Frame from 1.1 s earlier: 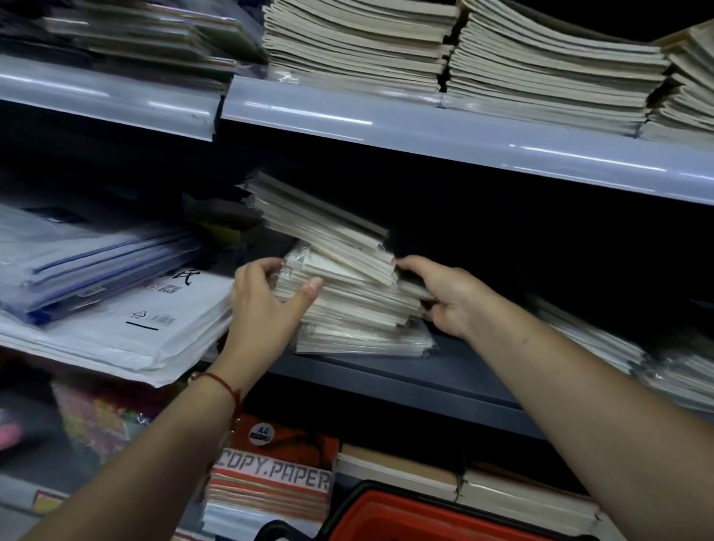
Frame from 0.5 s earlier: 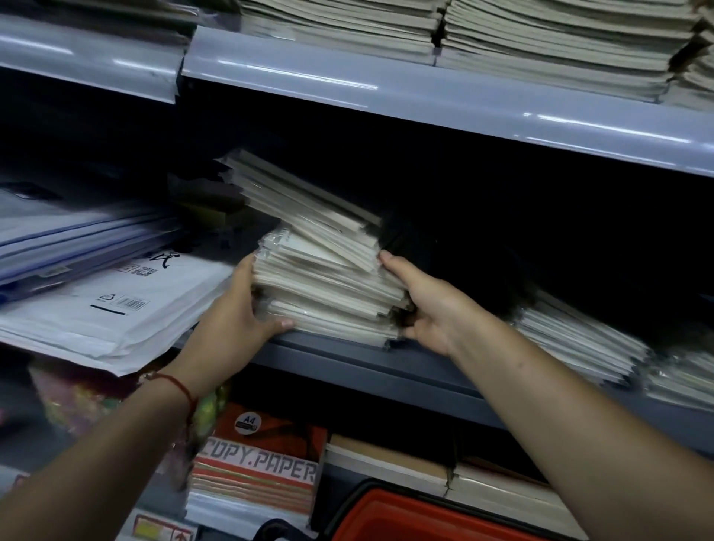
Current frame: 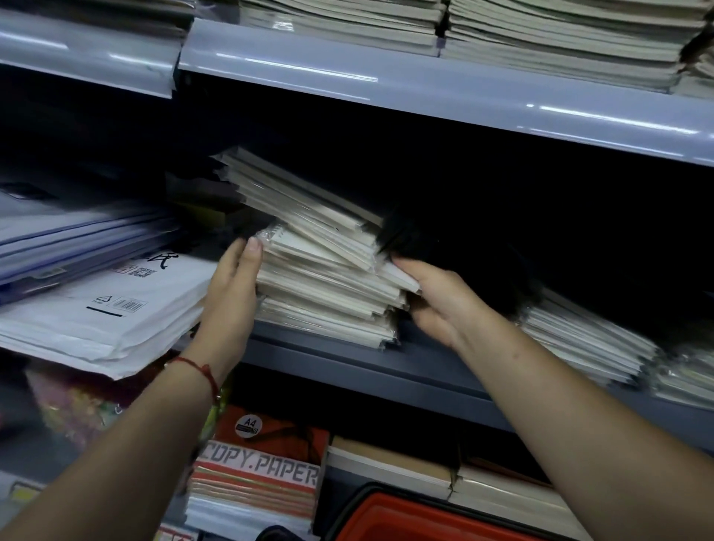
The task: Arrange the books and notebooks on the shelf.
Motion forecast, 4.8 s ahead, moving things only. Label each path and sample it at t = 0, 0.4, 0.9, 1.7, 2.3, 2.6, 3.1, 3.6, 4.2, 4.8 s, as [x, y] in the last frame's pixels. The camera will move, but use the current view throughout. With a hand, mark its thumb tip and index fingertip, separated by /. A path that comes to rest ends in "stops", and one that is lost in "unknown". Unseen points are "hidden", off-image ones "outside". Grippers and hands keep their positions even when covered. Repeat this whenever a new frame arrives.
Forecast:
stack of plastic-wrapped notebooks: [324, 261] [324, 259] [331, 263] [342, 263] [337, 259] [337, 258] [333, 258] [339, 259] [330, 257] [329, 258]
left hand: [252, 234]/[247, 231] [304, 249]/[250, 233] [236, 160]/[261, 186] [305, 224]/[281, 217] [280, 207]/[255, 193] [284, 224]/[254, 198] [286, 172]/[250, 163] [296, 210]/[257, 172] [302, 305]/[258, 265] [313, 318]/[246, 252]
right hand: [388, 260]/[382, 265] [382, 262]/[370, 268] [396, 259]/[381, 257] [411, 260]/[391, 252] [403, 239]/[383, 257] [379, 235]/[381, 242] [401, 231]/[409, 215] [413, 238]/[394, 261] [350, 298]/[365, 294] [331, 352]/[393, 290]

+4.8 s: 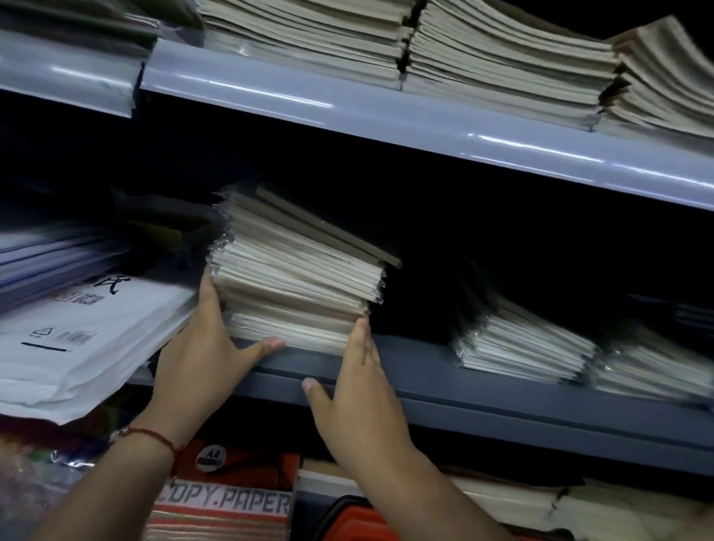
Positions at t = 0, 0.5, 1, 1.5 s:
left hand: [284, 339]/[210, 273] [286, 335]/[213, 272] [240, 271]/[212, 257] [245, 273]/[244, 273]
right hand: [304, 373]/[364, 307] [335, 349]/[364, 307] [353, 296]/[357, 307] [358, 290]/[350, 295]

